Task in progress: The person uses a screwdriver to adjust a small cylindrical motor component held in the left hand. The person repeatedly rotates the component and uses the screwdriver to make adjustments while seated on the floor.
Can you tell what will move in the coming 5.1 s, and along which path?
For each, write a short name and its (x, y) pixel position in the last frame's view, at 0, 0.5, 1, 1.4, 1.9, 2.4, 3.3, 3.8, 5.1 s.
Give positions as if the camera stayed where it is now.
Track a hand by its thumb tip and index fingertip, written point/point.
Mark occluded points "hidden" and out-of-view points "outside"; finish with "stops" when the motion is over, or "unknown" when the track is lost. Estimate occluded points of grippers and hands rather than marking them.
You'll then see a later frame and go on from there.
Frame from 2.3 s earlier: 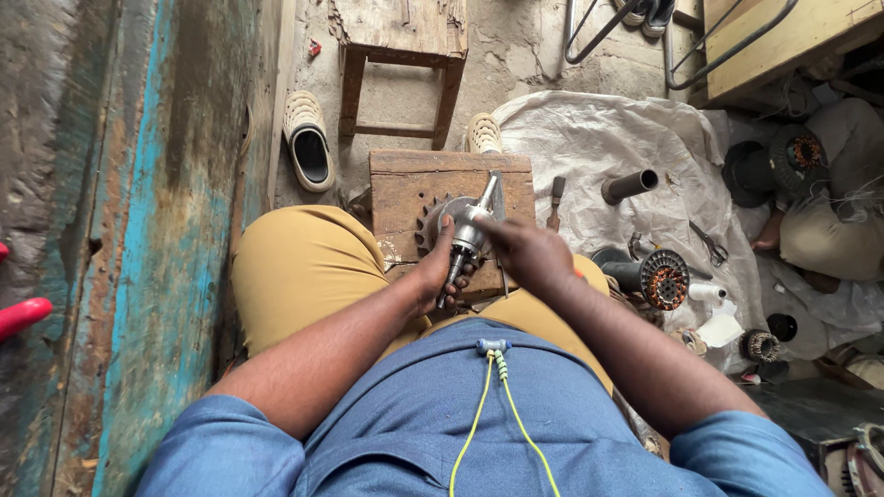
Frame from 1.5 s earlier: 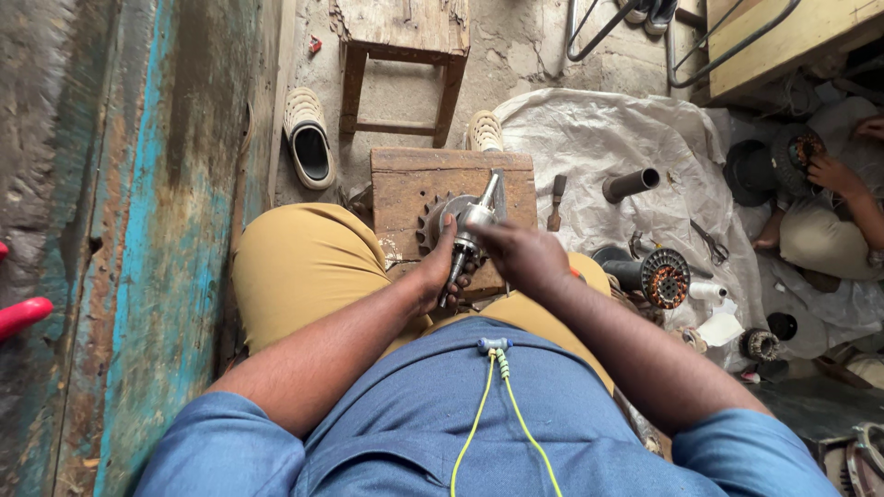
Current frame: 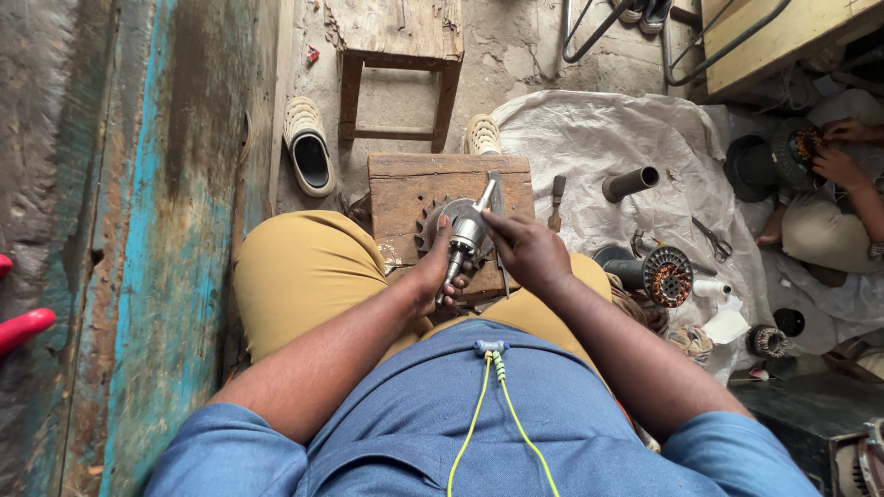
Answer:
right hand: (490, 232)/(484, 213) (512, 217)/(507, 198) (494, 226)/(487, 210) (489, 230)/(482, 214) (483, 235)/(475, 218) (486, 232)/(477, 212) stops

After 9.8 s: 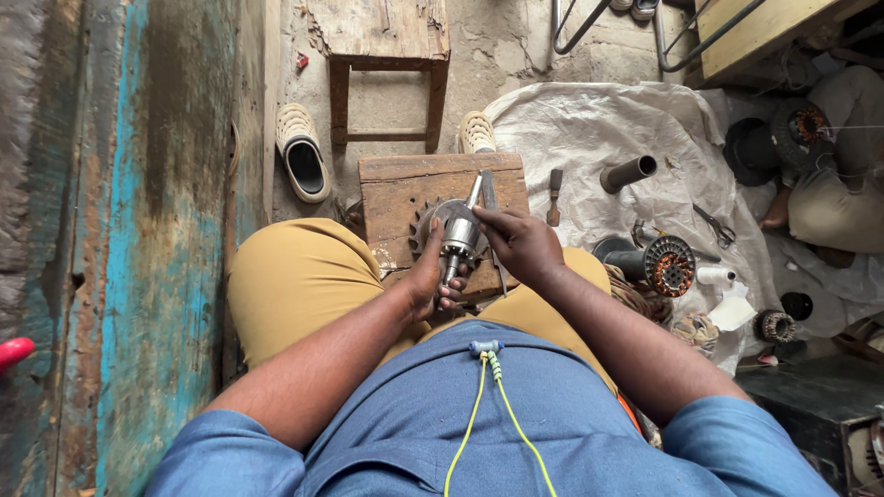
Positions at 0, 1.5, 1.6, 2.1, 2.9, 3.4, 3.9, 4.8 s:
orange and black utility knife: (512, 243) (513, 243) (508, 258) (513, 252) (512, 240) (516, 260) (553, 279) (533, 294)
left hand: (431, 218)/(459, 271) (431, 218)/(453, 269) (431, 217)/(452, 270) (434, 219)/(454, 272) (433, 219)/(457, 272) (432, 220)/(458, 272) (457, 240)/(439, 264) (509, 265)/(506, 267)
right hand: (483, 235)/(475, 217) (486, 230)/(482, 213) (482, 243)/(473, 224) (485, 238)/(475, 221) (485, 233)/(480, 215) (489, 253)/(477, 232) (550, 242)/(545, 217) (516, 283)/(519, 241)

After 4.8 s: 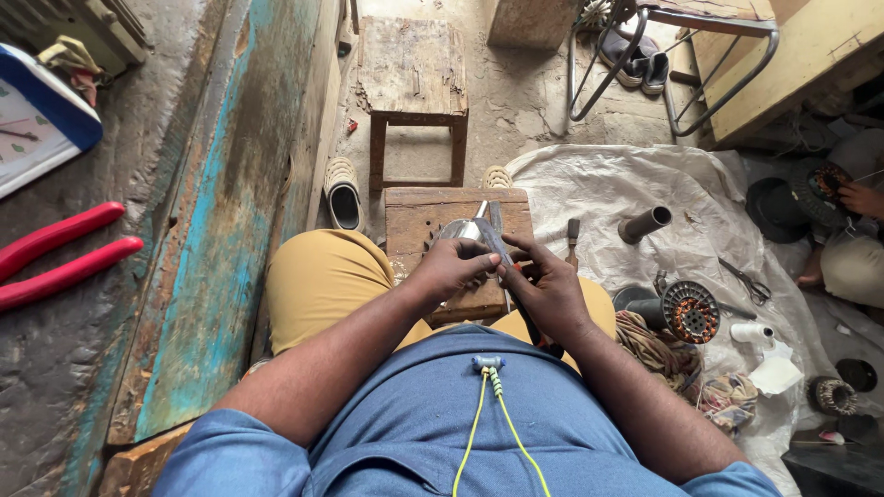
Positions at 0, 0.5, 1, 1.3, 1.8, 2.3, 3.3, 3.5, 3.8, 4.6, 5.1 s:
silver motor rotor with shaft: (468, 232) (468, 232) (468, 232) (468, 232) (468, 232) (468, 232) (480, 248) (475, 242) stops
orange and black utility knife: (518, 283) (512, 286) (556, 297) (560, 290) (575, 298) (651, 325) (561, 271) (530, 251) (518, 241) (535, 249) (548, 238)
left hand: (497, 258)/(497, 264) (482, 254)/(480, 257) (444, 211)/(446, 213) (439, 210)/(447, 203) (438, 204)/(446, 217) (430, 213)/(438, 226) (464, 249)/(470, 280) (460, 250)/(471, 279) (453, 244)/(467, 277) (446, 238)/(473, 271) (452, 243)/(480, 274)
right hand: (501, 270)/(503, 236) (494, 276)/(496, 246) (541, 261)/(544, 235) (553, 256)/(553, 233) (576, 259)/(573, 238) (684, 282)/(666, 271) (552, 242)/(550, 217) (510, 237)/(506, 215) (499, 230)/(493, 209) (521, 209)/(511, 190) (529, 212)/(525, 193)

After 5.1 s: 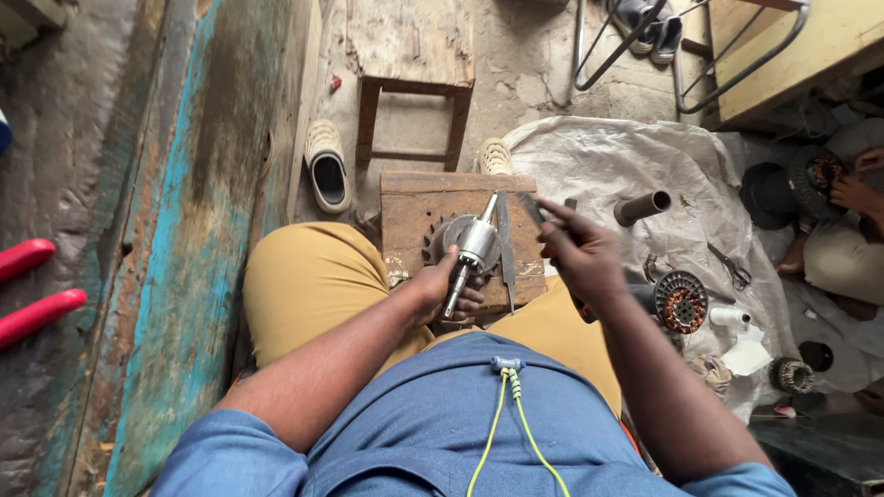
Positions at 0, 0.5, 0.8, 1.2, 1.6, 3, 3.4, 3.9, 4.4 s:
orange and black utility knife: (564, 260) (529, 248) (528, 239) (525, 261) (530, 251) (528, 251) (520, 261) stops
left hand: (451, 247)/(480, 282) (456, 251)/(479, 282) (457, 253)/(478, 284) (459, 252)/(480, 282) (462, 252)/(483, 282) (484, 288)/(463, 298) (477, 283)/(467, 294) stops
right hand: (544, 229)/(540, 205) (493, 238)/(486, 221) (492, 234)/(485, 218) (490, 245)/(484, 230) (494, 243)/(489, 229) (496, 244)/(487, 228) (489, 249)/(479, 237) stops

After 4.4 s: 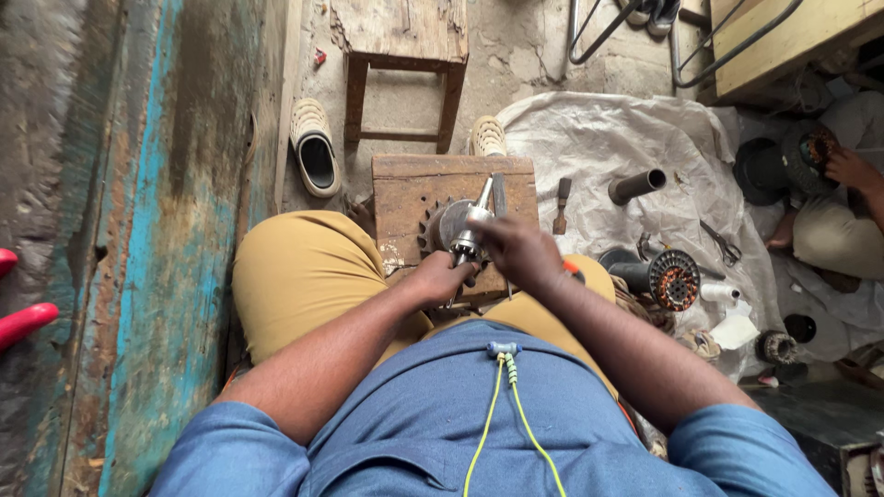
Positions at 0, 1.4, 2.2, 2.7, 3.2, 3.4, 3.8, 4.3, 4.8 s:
orange and black utility knife: (522, 247) (524, 246) (538, 246) (527, 244) (533, 247) (532, 241) (536, 231) (536, 231) (522, 246)
right hand: (480, 238)/(471, 224) (485, 233)/(473, 217) (512, 221)/(507, 203) (496, 227)/(494, 209) (491, 234)/(484, 218) (487, 234)/(479, 221) (495, 226)/(489, 211) (498, 222)/(493, 207) (492, 233)/(488, 218)

